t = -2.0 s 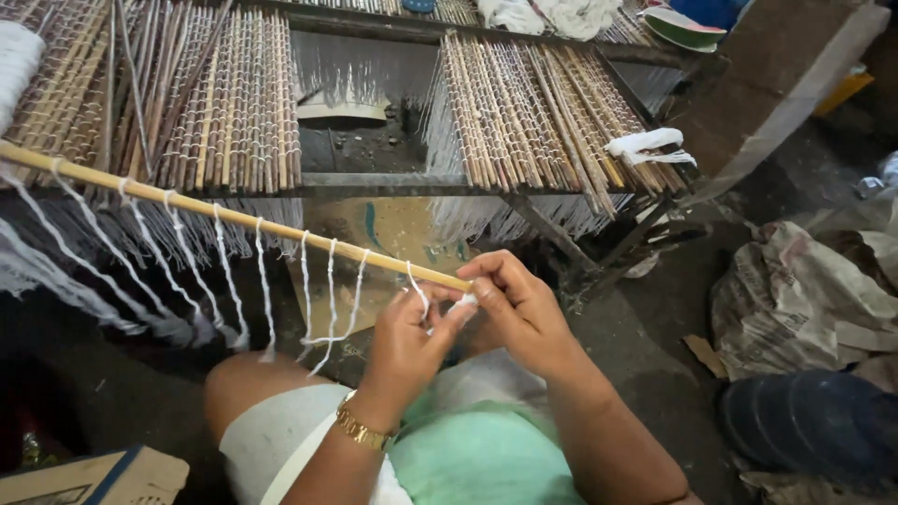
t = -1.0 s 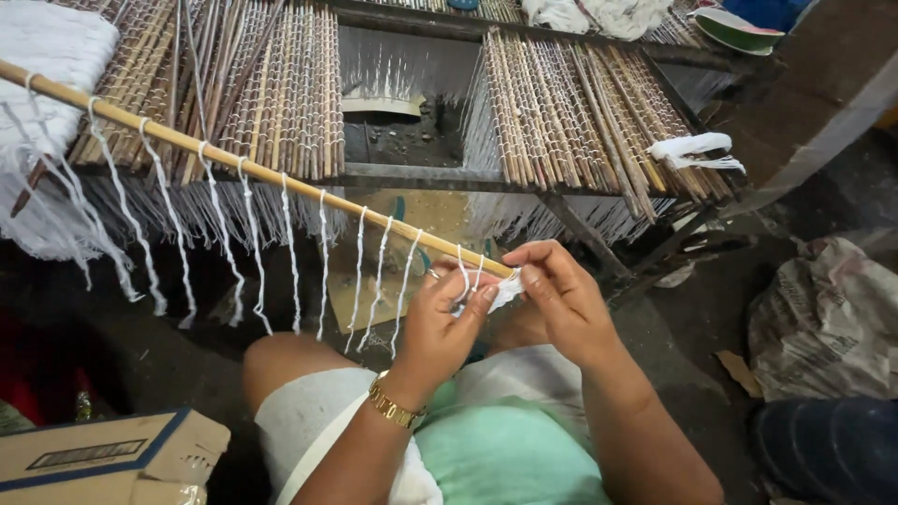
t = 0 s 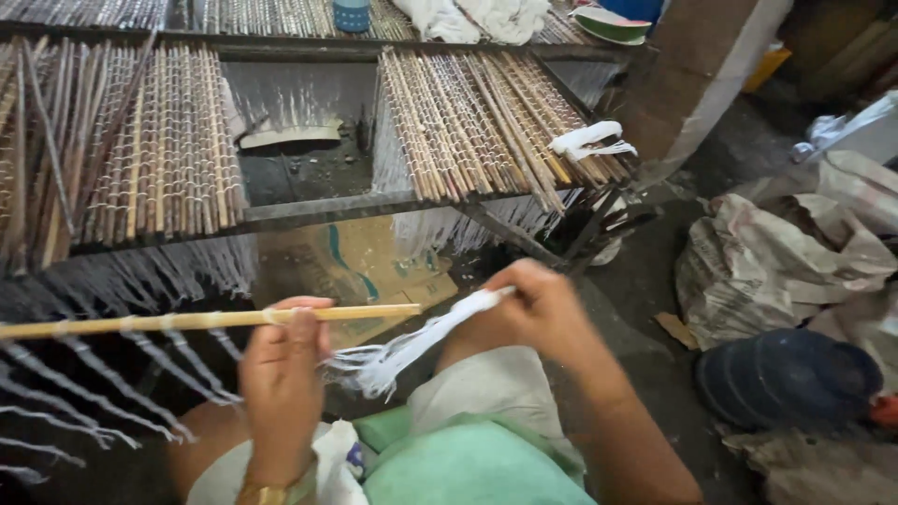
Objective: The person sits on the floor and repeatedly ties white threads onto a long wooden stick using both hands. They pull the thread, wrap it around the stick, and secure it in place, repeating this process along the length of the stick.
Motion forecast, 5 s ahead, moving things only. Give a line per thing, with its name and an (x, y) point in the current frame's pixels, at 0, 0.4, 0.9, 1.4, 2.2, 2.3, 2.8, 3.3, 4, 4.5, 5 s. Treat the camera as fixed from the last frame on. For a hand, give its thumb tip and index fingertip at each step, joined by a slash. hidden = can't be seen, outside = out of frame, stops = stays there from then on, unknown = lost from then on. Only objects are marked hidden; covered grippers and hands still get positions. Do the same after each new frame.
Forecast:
light yellow wooden stick with threads: (161, 323) (160, 327) (199, 318) (138, 319) (84, 272) (81, 261) (345, 46) outside (232, 109) (229, 138) (239, 147)
bundle of white threads: (421, 341) (706, 310) (468, 377) stops
left hand: (305, 311)/(328, 306) (300, 312)/(329, 308) (361, 319)/(384, 314) (417, 322)/(423, 315) (358, 314)/(384, 326) (358, 313)/(382, 315) (335, 335)/(352, 352) (357, 343)/(353, 362) (361, 355)/(357, 368) (362, 352)/(363, 361) (451, 403)/(440, 382)
right hand: (514, 301)/(491, 293) (633, 294)/(619, 286) (481, 336)/(470, 322) (428, 336)/(412, 308) (443, 318)/(418, 300) (446, 313)/(418, 297) (509, 98)/(510, 92) (480, 5)/(469, 0) (318, 188)/(315, 172) (277, 187)/(270, 179) (536, 189)/(543, 182)

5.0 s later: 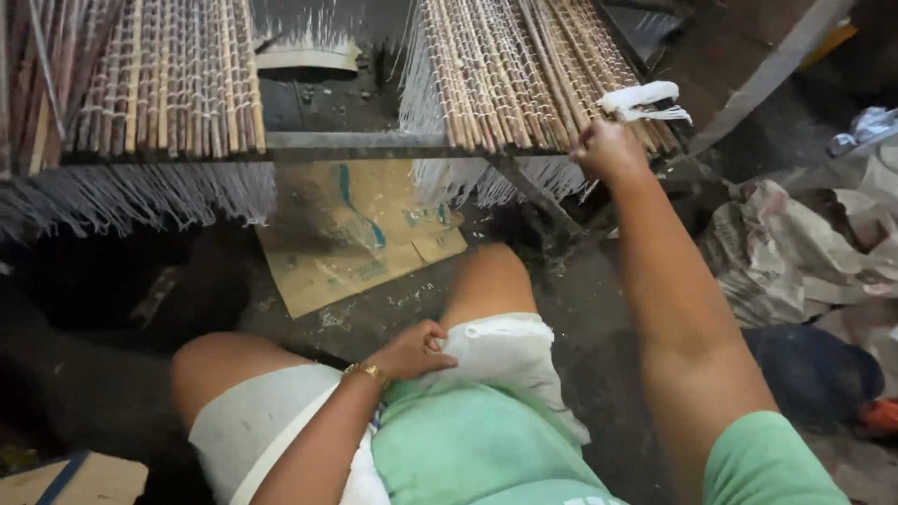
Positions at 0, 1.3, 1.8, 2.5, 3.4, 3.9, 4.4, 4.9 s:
dark brown wooden stick: (547, 67) (491, 221) (473, 256) (467, 264) (476, 261) (374, 238) (385, 243) (384, 235)
bundle of white threads: (505, 328) (415, 301) (172, 373) (77, 420) (504, 317) (450, 299) (425, 305) (437, 322)
left hand: (454, 363)/(445, 340) (372, 264)/(367, 274) (235, 242)/(241, 236) (229, 238)/(231, 221) (368, 251)/(376, 250) (437, 274)/(432, 267) (405, 259)/(406, 259) (424, 265)/(438, 269)
right hand: (573, 148)/(581, 140) (636, 280)/(641, 276) (625, 274)/(630, 270) (620, 285)/(617, 279) (422, 275)/(426, 253) (476, 246)/(457, 238) (469, 271)/(463, 252) (474, 266)/(468, 251)

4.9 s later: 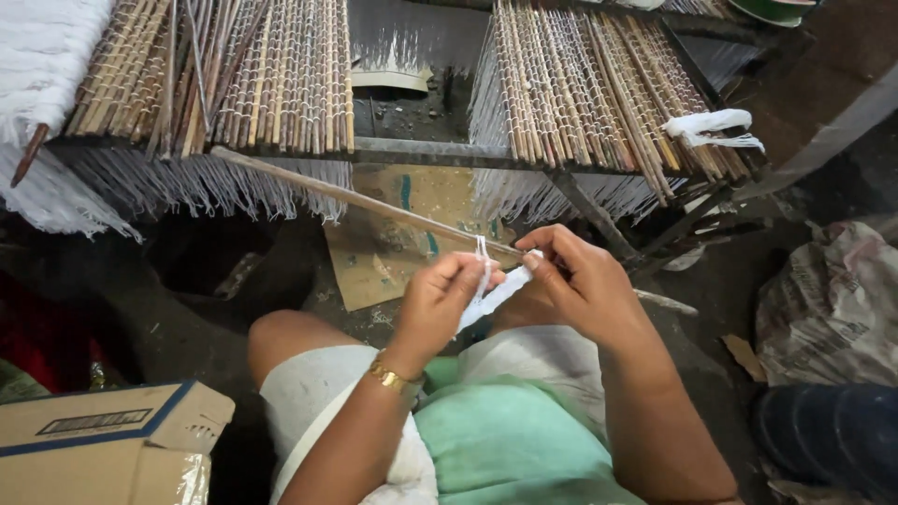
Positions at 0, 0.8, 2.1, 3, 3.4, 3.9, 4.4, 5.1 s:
dark brown wooden stick: (452, 231) (454, 232) (466, 240) (458, 242) (470, 233) (535, 140) (535, 221) (464, 239)
bundle of white threads: (498, 293) (492, 298) (487, 296) (454, 283) (461, 289) (549, 235) (524, 279) (498, 277)
left hand: (483, 261)/(495, 267) (439, 246)/(453, 253) (455, 258)/(450, 254) (341, 232)/(360, 236) (324, 226)/(336, 213) (335, 266)/(350, 270) (414, 229)/(423, 191) (474, 239)/(489, 235)
right hand: (529, 266)/(524, 252) (520, 267)/(526, 252) (528, 268)/(528, 259) (503, 268)/(500, 254) (516, 261)/(521, 252) (611, 169)/(611, 158) (561, 232)/(565, 226) (520, 268)/(511, 250)

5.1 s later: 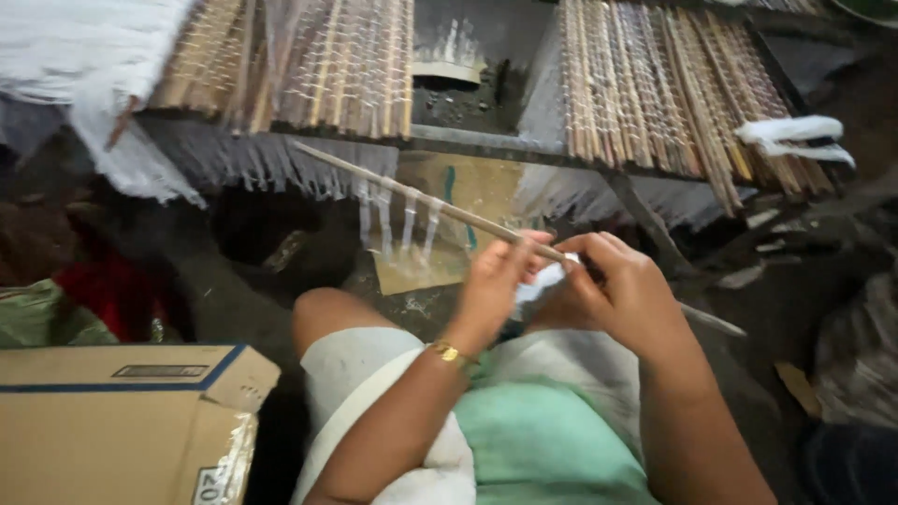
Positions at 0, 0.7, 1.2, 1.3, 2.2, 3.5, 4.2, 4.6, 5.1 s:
dark brown wooden stick: (512, 237) (415, 191) (419, 179) (420, 177) (420, 186) (317, 186) (329, 174) (366, 167) (379, 179)
bundle of white threads: (544, 278) (556, 290) (539, 285) (543, 288) (549, 291) (483, 273) (513, 281) (525, 264) (526, 270)
left hand: (523, 237)/(538, 235) (557, 274)/(557, 270) (523, 245)/(525, 257) (527, 248)/(521, 255) (550, 257)/(551, 256) (455, 207)/(462, 207) (515, 249)/(515, 245) (499, 242)/(496, 242) (512, 247)/(523, 253)
right hand: (569, 271)/(561, 252) (578, 264)/(575, 253) (580, 262)/(579, 252) (583, 260)/(579, 253) (582, 264)/(578, 256) (630, 361)/(638, 360) (544, 245)/(534, 227) (555, 258)/(560, 239) (549, 257)/(567, 234)

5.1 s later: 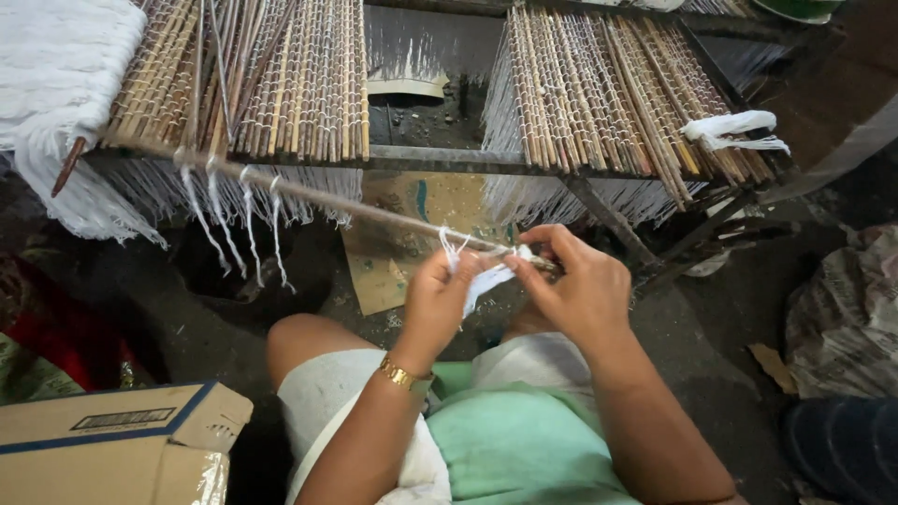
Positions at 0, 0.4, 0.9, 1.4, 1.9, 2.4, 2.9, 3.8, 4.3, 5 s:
dark brown wooden stick: (337, 202) (340, 203) (314, 189) (369, 202) (407, 186) (417, 151) (312, 208) (290, 191) (284, 179) (285, 168)
bundle of white threads: (490, 279) (494, 289) (502, 291) (481, 273) (501, 272) (554, 257) (516, 294) (519, 278) (511, 285) (503, 283)
left hand: (474, 258)/(486, 263) (427, 238)/(433, 249) (424, 237)/(436, 262) (332, 227)/(342, 220) (339, 226)/(358, 237) (463, 245)/(472, 241) (526, 287)/(517, 266) (518, 270)/(517, 271) (502, 270)/(512, 280) (486, 255)/(479, 263)
right hand: (511, 265)/(526, 241) (534, 260)/(541, 236) (524, 263)/(530, 244) (537, 243)/(544, 241) (561, 223)/(571, 215) (591, 210)/(581, 192) (560, 245)/(542, 254) (532, 260)/(533, 252) (514, 270)/(526, 258) (534, 251)/(532, 245)

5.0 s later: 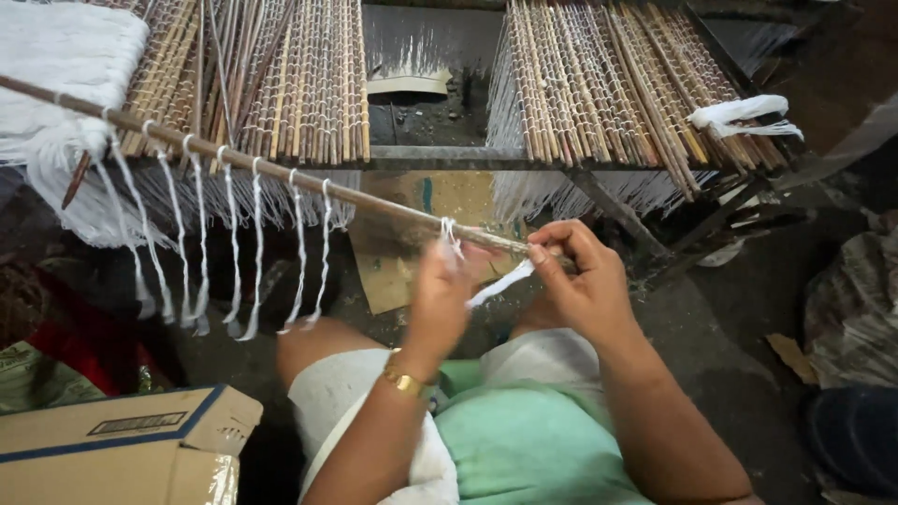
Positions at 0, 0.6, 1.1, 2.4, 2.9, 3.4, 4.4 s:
dark brown wooden stick: (281, 173) (278, 163) (272, 175) (379, 184) (348, 100) (277, 204) (291, 207)
bundle of white threads: (502, 282) (496, 287) (496, 290) (493, 232) (563, 247) (518, 285) (471, 290)
left hand: (483, 255)/(477, 262) (447, 248)/(456, 247) (435, 239)/(424, 236) (368, 255)/(389, 278) (433, 299)/(419, 321) (520, 274)/(519, 268) (448, 249)/(458, 241)
right hand: (533, 249)/(531, 243) (556, 251)/(542, 242) (553, 256)/(545, 253) (574, 180)/(585, 180) (615, 140)/(615, 162) (545, 237)/(526, 226) (524, 270)/(508, 256)

